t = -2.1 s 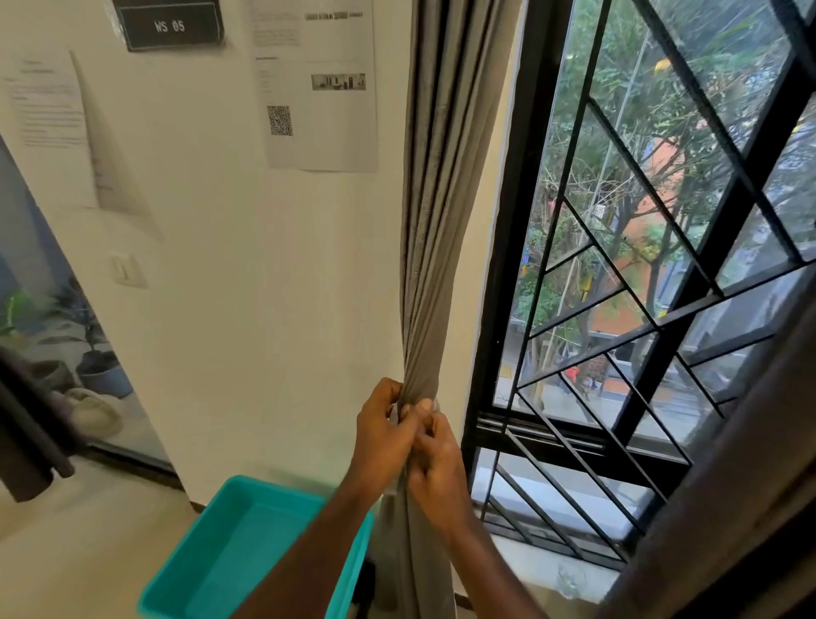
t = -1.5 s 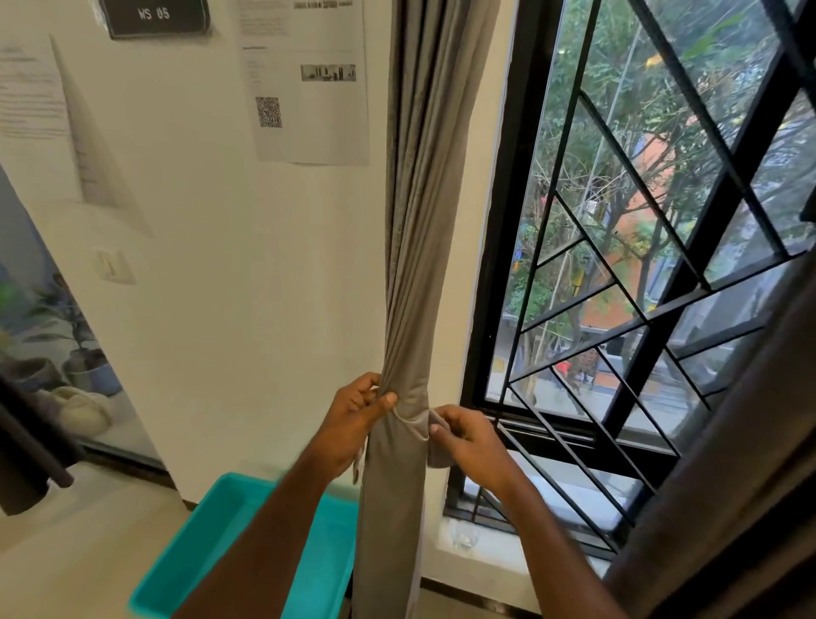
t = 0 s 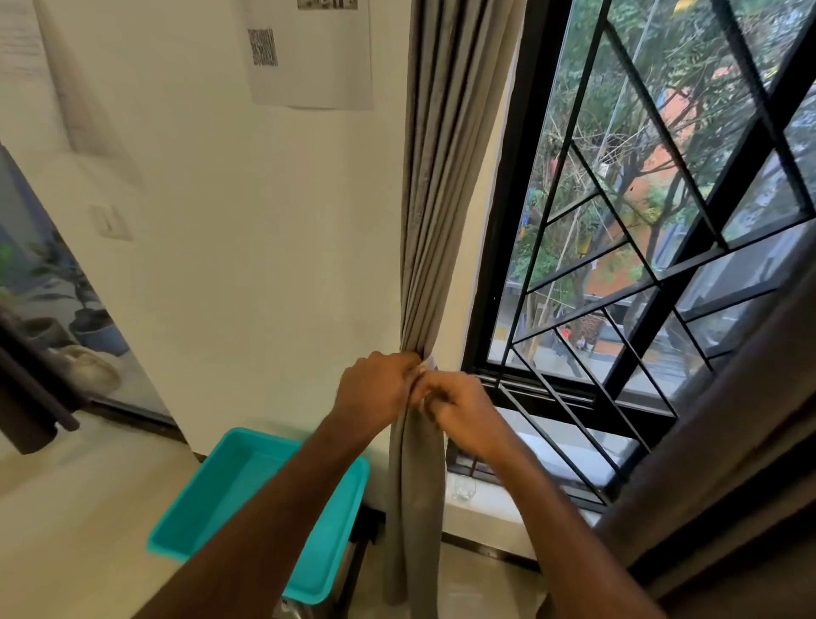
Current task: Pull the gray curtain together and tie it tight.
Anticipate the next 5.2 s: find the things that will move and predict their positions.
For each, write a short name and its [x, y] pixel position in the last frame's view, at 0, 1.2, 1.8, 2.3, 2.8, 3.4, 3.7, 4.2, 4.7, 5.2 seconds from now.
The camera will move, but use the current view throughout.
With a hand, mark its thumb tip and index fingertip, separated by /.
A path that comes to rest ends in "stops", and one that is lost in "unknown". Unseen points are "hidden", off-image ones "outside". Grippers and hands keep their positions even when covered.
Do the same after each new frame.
gray curtain: [440, 166] [433, 153] [430, 153] [449, 158] [459, 158] [466, 149] [460, 142] [467, 147] hidden hidden
gray fabric tieback: [423, 366] [408, 367] [404, 364] [417, 368] [413, 372] [423, 361] [422, 351] [436, 341] [461, 302] [461, 302]
left hand: [428, 360]/[417, 369] [420, 360]/[406, 345] [407, 367]/[394, 363] [409, 351]/[407, 375] [410, 380]/[421, 363] [408, 302]/[422, 319] [409, 301]/[421, 320] [430, 315]/[415, 333] [582, 223]/[540, 236] outside
right hand: [430, 403]/[411, 406] [408, 371]/[411, 358] [415, 361]/[427, 339] [403, 376]/[415, 386] [422, 377]/[419, 404] [430, 397]/[432, 415] [429, 384]/[432, 402] [461, 358]/[474, 368] [612, 271]/[622, 284] outside

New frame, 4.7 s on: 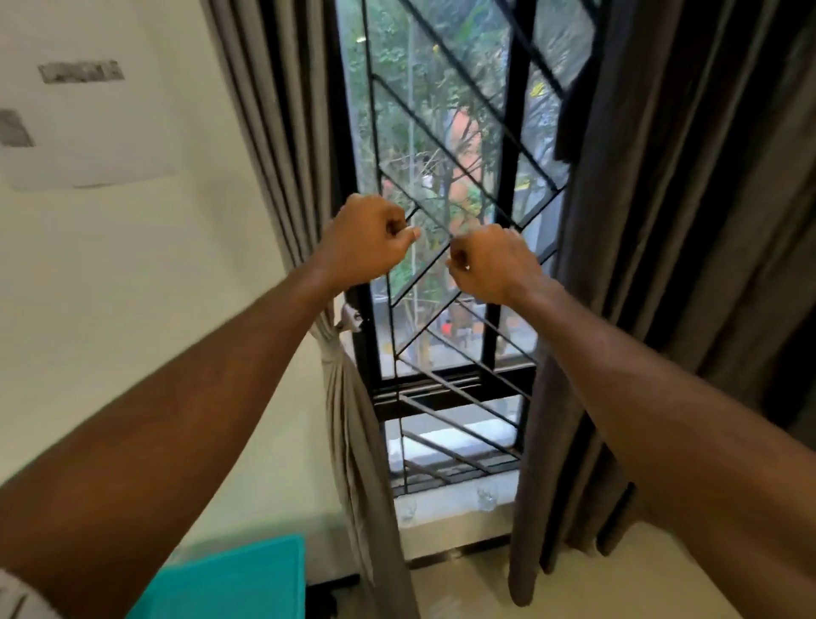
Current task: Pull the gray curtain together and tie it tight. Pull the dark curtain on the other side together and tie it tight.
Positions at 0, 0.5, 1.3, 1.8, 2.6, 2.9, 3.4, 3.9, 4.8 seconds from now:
dark brown curtain: [631, 204] [631, 204] [631, 204] outside outside outside outside outside outside
left hand: [416, 231]/[388, 250] [603, 52]/[573, 66] outside outside outside outside outside outside outside
right hand: [454, 263]/[464, 271] [667, 53]/[689, 67] outside outside outside outside outside outside outside

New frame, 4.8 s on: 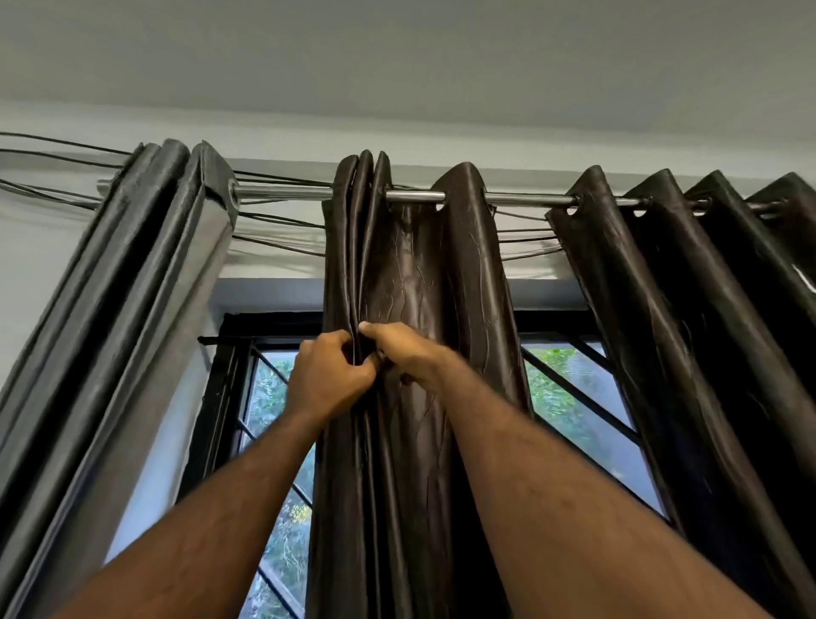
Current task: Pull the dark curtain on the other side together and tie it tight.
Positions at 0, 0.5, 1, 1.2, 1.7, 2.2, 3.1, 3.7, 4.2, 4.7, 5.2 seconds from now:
dark brown curtain: [408, 472] [400, 473] [365, 489] [380, 495] outside outside outside outside outside outside outside
left hand: [379, 354]/[361, 368] [360, 368]/[355, 373] [354, 378]/[355, 371] [363, 388]/[365, 387] outside outside outside outside outside outside outside
right hand: [361, 332]/[354, 352] [465, 352]/[467, 351] [395, 375]/[388, 375] [381, 363]/[379, 373] outside/[370, 602] outside outside outside outside outside outside

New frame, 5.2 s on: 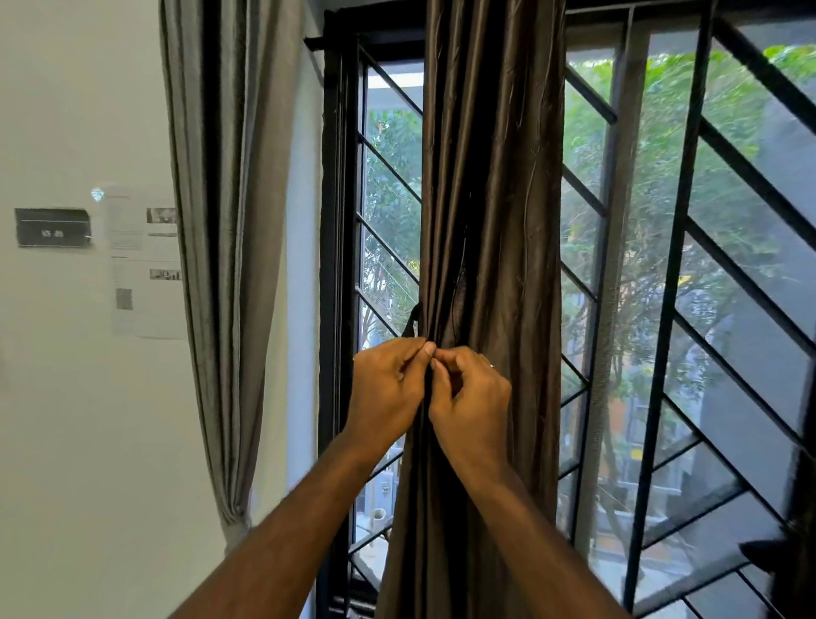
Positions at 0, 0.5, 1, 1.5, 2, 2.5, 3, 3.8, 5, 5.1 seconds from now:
dark brown curtain: [485, 325] [480, 320] [472, 313] [469, 315] [464, 321] [462, 323] [463, 319] [447, 311] [437, 311] [436, 314]
left hand: [424, 342]/[430, 360] [423, 326]/[409, 359] [428, 330]/[418, 360] [438, 331]/[432, 356] [420, 330]/[424, 344] [415, 327]/[408, 350] [428, 327]/[430, 348] [409, 319]/[394, 342] [403, 322]/[388, 346] [400, 323]/[388, 346]
right hand: [439, 362]/[433, 365] [458, 361]/[487, 342] [450, 373]/[444, 375] [440, 367]/[433, 373] [492, 353]/[494, 346] [505, 367]/[510, 355] [430, 369]/[426, 370] [492, 354]/[492, 342] [467, 351]/[486, 327] [468, 347]/[484, 328]

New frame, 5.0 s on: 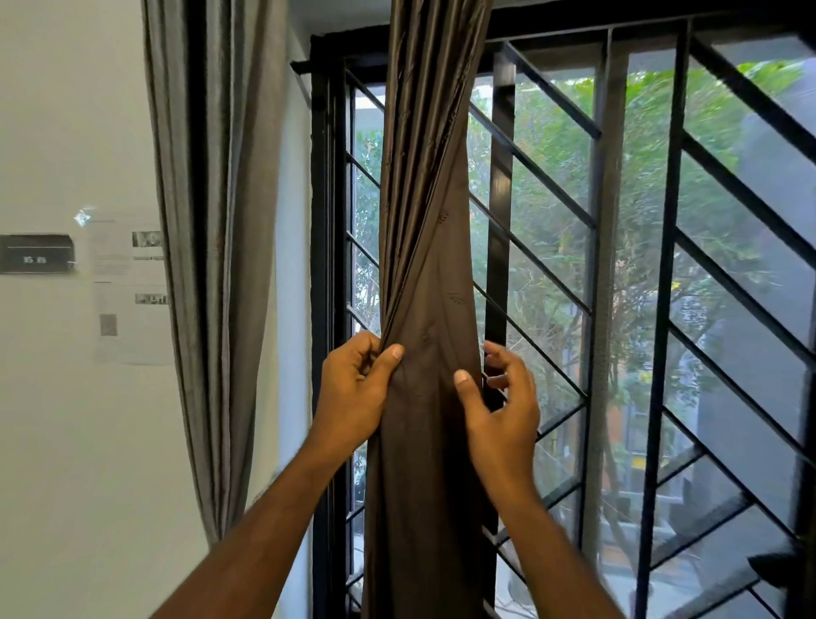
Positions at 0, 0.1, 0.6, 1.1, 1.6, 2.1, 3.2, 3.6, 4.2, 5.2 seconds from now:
dark brown curtain: [428, 332] [428, 334] [421, 333] [407, 333] [406, 333] [402, 331] [391, 331] [401, 329] [386, 330] [397, 317]
dark brown fabric tieback: [402, 335] [402, 335] [402, 335] [402, 335] [402, 335] [402, 335] [402, 335] [402, 335] [402, 335] [352, 366]
left hand: [394, 344]/[379, 370] [390, 346]/[379, 369] [407, 346]/[393, 378] [383, 348]/[369, 376] [370, 341]/[356, 367] [387, 344]/[370, 378] [377, 345]/[377, 324] [368, 342]/[365, 358] [381, 365]/[366, 386] [397, 383]/[409, 366]
right hand: [460, 372]/[479, 347] [462, 367]/[477, 348] [414, 389]/[407, 389] [444, 380]/[443, 370] [443, 381]/[446, 380] [388, 394]/[384, 404] [431, 376]/[424, 373] [432, 391]/[443, 390] [388, 421]/[375, 415] [373, 352]/[383, 345]

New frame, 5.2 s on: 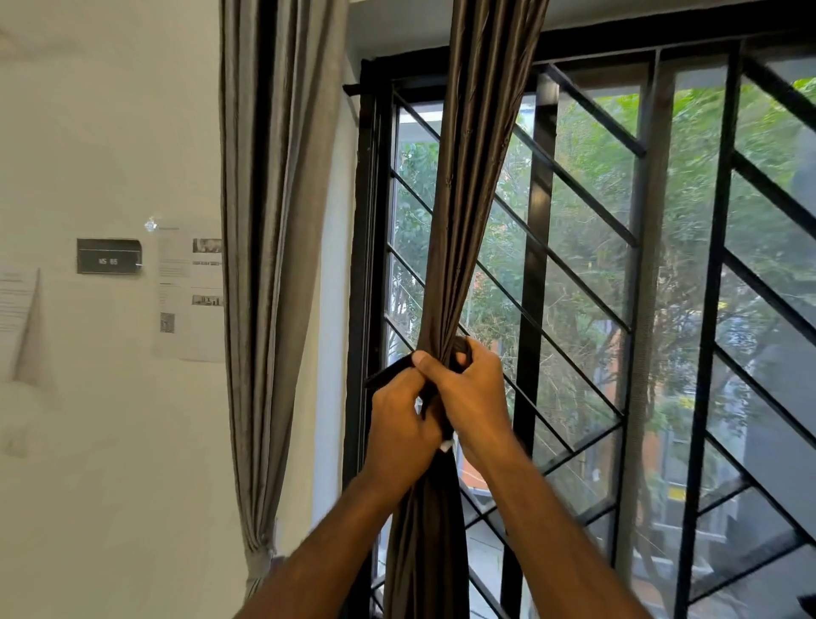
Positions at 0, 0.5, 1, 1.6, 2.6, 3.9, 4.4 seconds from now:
dark brown curtain: [440, 325] [441, 328] [459, 342] [464, 343] [475, 342] [465, 326] [461, 326]
dark brown fabric tieback: [398, 370] [399, 369] [495, 387] [490, 400] [479, 381] [471, 377] [474, 367]
left hand: [438, 389]/[449, 373] [402, 364]/[398, 372] [442, 373]/[459, 395] [465, 405]/[463, 412] [465, 385]/[459, 398] [471, 384]/[444, 388] [455, 344]/[436, 375]
right hand: [416, 358]/[425, 352] [431, 366]/[431, 349] [467, 389]/[463, 387] [478, 392]/[451, 394] [471, 441]/[450, 443] [469, 382]/[468, 385] [471, 380]/[468, 382]

